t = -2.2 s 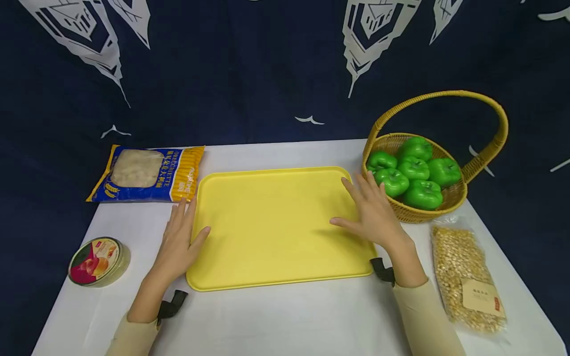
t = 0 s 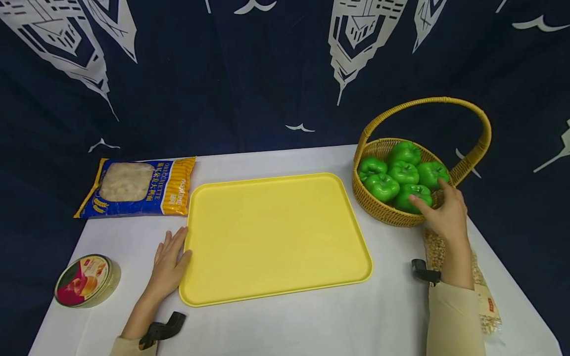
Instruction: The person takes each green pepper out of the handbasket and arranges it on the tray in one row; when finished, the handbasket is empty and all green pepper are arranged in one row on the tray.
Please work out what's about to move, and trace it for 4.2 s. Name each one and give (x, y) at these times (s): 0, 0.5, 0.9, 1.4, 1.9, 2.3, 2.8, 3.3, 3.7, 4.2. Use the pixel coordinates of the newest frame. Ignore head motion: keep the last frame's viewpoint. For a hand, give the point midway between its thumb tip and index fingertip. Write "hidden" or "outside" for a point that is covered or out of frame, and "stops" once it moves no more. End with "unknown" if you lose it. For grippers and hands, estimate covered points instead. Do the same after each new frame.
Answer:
green bell pepper: (413, 199) (413, 199) (415, 197) (418, 197) (433, 181) (372, 175) (252, 190) (200, 204) (195, 212) (193, 219)
right hand: (434, 187) (427, 190) (423, 192) (426, 190) (443, 173) (380, 170) (257, 187) (205, 202) (199, 210) (200, 217)

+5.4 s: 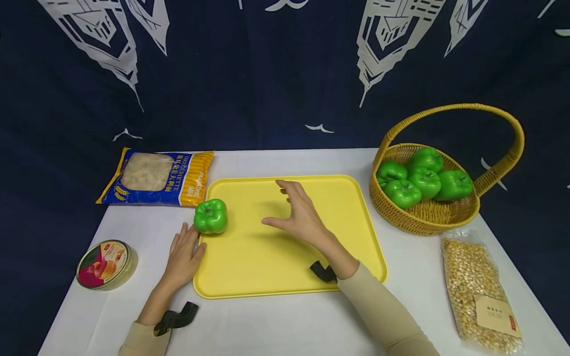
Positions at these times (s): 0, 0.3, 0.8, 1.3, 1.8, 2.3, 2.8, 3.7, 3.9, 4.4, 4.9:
green bell pepper: (403, 194) (403, 194) (403, 194) (403, 194) (403, 194) (403, 194) (403, 194) (402, 193) (405, 193) (425, 184) (396, 179)
right hand: (276, 201) (330, 190) (419, 178) (435, 181) (429, 184) (425, 187) (420, 188) (413, 190) (416, 189) (440, 181) (410, 175)

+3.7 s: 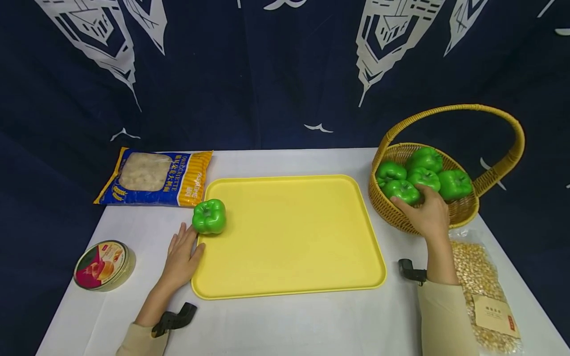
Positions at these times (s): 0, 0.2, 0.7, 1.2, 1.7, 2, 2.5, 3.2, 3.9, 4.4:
green bell pepper: (402, 193) (404, 193) (424, 184) (395, 179) (305, 194) (270, 198) (247, 210) (243, 214) stops
right hand: (412, 190) (415, 189) (439, 181) (410, 175) (316, 190) (280, 195) (255, 207) (250, 210) (261, 205) (322, 193)

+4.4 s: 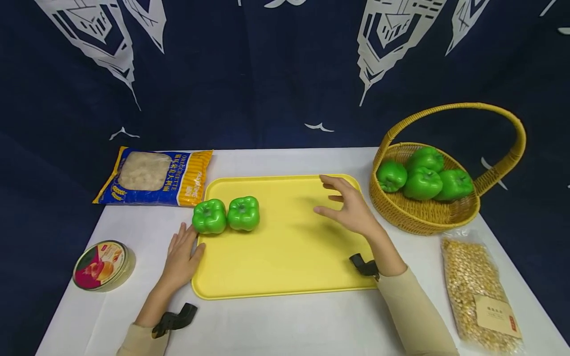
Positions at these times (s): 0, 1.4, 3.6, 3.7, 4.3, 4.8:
green bell pepper: (423, 184) (423, 184) (423, 184) (423, 184) (433, 178) (428, 169)
right hand: (323, 193) (449, 171) (437, 180) (438, 181) (449, 173) (443, 167)

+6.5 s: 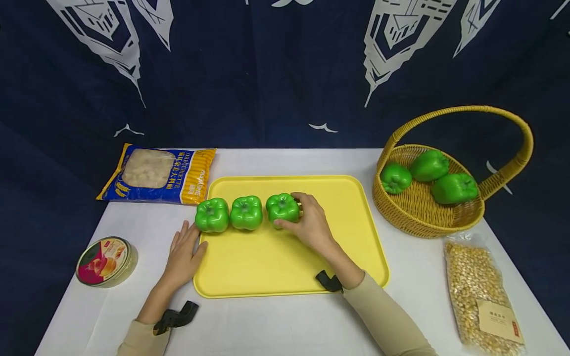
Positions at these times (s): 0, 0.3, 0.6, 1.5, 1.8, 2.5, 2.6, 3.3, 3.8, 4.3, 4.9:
right hand: (290, 208) (289, 211) (289, 211) (305, 205) (338, 198) (426, 164) (426, 163) (410, 167) (402, 173) stops

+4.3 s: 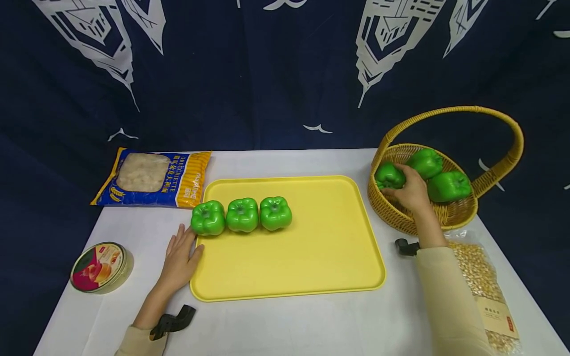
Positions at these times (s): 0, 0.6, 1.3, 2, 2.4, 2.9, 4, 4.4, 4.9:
green bell pepper: (390, 177) (390, 178) (390, 178) (392, 176) (413, 169) (421, 171) (315, 209) (307, 210) (308, 210)
right hand: (396, 176) (399, 173) (400, 170) (401, 174) (424, 169) (433, 173) (325, 207) (317, 207) (320, 207)

